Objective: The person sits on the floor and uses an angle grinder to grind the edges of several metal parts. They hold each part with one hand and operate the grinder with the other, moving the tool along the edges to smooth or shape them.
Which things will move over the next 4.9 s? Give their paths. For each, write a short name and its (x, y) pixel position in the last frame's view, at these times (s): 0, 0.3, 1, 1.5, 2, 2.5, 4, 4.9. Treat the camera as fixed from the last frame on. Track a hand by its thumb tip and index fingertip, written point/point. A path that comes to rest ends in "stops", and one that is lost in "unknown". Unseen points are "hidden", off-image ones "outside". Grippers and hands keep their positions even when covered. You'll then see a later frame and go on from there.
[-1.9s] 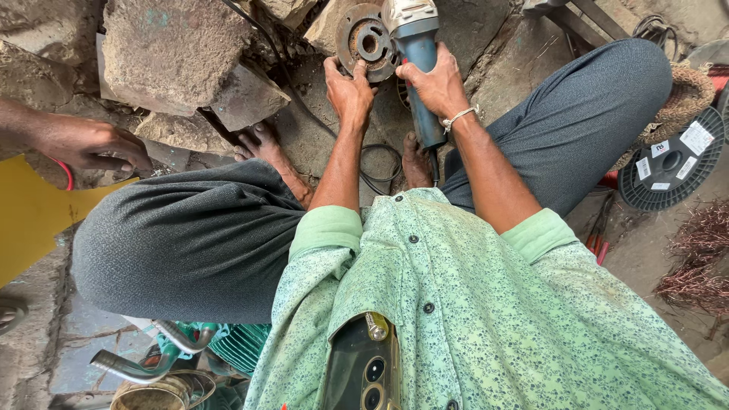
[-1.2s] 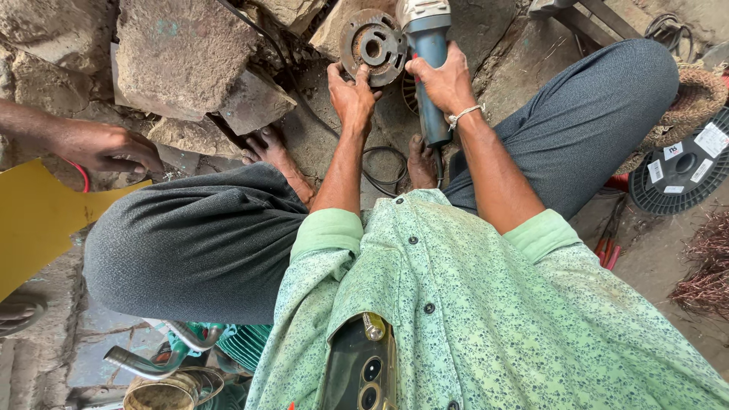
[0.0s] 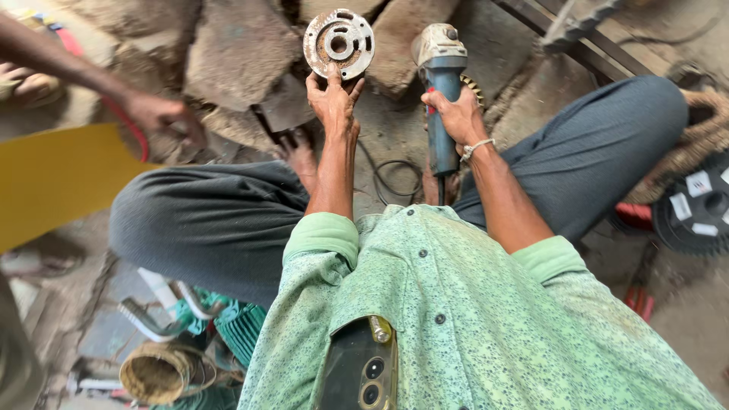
blue angle grinder: (443, 89) (425, 92) (437, 62) (429, 69) (429, 71) (407, 108) (376, 79) outside
round slotted metal plate: (338, 44) (276, 46) hidden hidden hidden hidden hidden hidden
left hand: (329, 56)/(321, 56) (267, 67)/(262, 65) (302, 15)/(303, 7) (447, 113)/(408, 78) (456, 138)/(417, 84) (376, 95)/(402, 104) (400, 130)/(381, 117) (374, 13)/(332, 0)
right hand: (425, 97)/(432, 98) (407, 102)/(417, 96) (415, 59)/(421, 54) (413, 56)/(413, 58) (441, 68)/(418, 66) (396, 114)/(393, 100) (361, 99)/(385, 100) (373, 99)/(383, 81)

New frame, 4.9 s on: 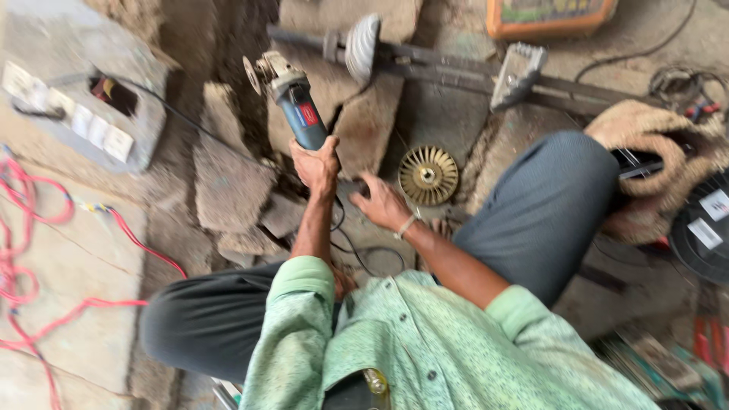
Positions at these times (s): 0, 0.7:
blue angle grinder: (297, 108) (297, 87)
left hand: (334, 136)/(300, 135) (332, 113)/(283, 109)

